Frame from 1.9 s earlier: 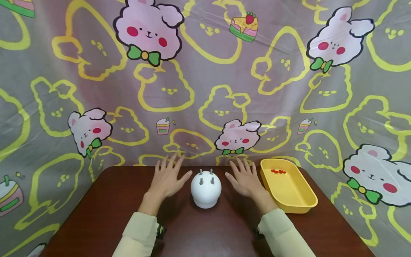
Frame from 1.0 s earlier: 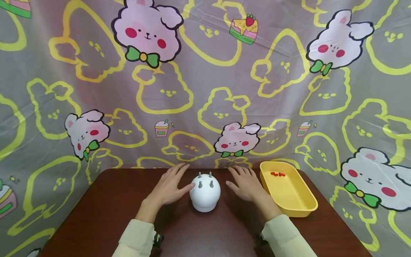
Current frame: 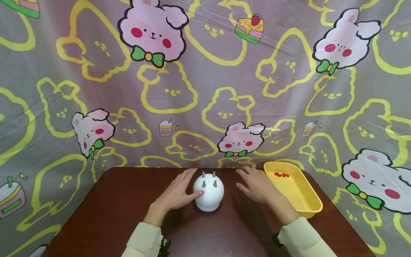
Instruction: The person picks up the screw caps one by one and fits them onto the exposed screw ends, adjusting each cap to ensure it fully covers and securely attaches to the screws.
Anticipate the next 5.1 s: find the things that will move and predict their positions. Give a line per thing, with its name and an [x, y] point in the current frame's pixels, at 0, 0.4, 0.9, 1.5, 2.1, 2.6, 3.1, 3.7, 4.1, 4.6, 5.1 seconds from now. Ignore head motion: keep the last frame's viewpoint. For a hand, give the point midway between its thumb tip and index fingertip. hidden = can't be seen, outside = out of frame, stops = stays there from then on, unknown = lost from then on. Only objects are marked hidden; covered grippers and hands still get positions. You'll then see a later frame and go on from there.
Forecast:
right hand: [236, 178] [243, 176] [254, 172] [272, 165] [277, 161] [276, 161] [277, 162] [278, 164] [280, 169] [283, 175] [284, 176]

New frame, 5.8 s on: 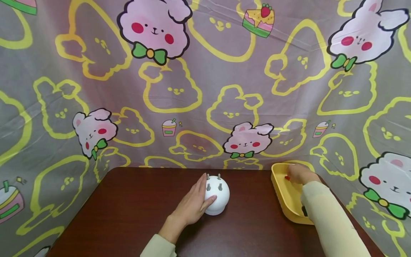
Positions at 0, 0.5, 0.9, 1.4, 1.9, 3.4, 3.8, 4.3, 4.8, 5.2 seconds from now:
small red screw cap: hidden hidden hidden hidden hidden hidden [288, 175] [285, 172] [280, 171] [276, 169]
right hand: [293, 180] [292, 181] [292, 181] [293, 182] [296, 185] [292, 182] [289, 179] [287, 174] [280, 173] [277, 171]

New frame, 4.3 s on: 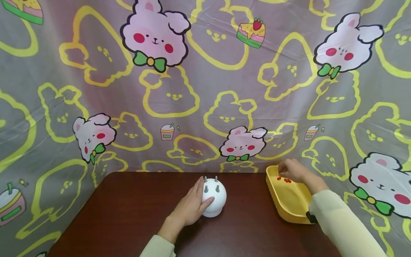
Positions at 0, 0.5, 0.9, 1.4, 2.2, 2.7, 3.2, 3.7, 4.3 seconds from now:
small red screw cap: [279, 173] [274, 172] [270, 170] hidden hidden [245, 172] [238, 173] [231, 174] [225, 174]
right hand: [280, 175] [274, 174] [271, 172] [263, 170] [251, 171] [244, 175] [237, 176] [229, 177] [223, 177]

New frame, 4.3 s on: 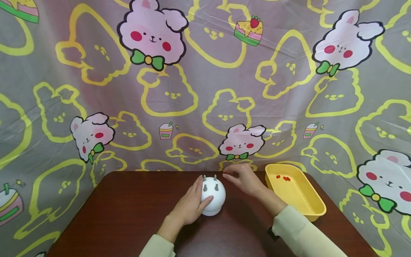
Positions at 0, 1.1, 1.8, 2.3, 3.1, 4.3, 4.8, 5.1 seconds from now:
small red screw cap: [224, 173] [213, 172] [206, 173] [204, 174] [204, 177] stops
right hand: [222, 176] [211, 174] [205, 174] [203, 176] [204, 178] [203, 179] [206, 177] [210, 175]

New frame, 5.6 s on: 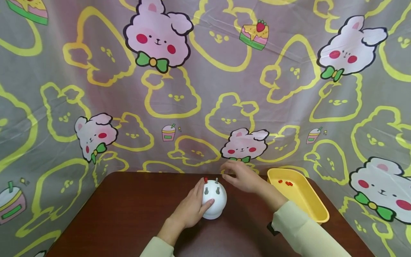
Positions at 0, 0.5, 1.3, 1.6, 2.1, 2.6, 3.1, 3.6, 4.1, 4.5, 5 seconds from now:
right hand: [220, 174] [231, 172] [251, 169] [258, 168] [266, 166] [272, 166] [275, 166] [278, 168] [279, 168] [283, 170] [285, 174]

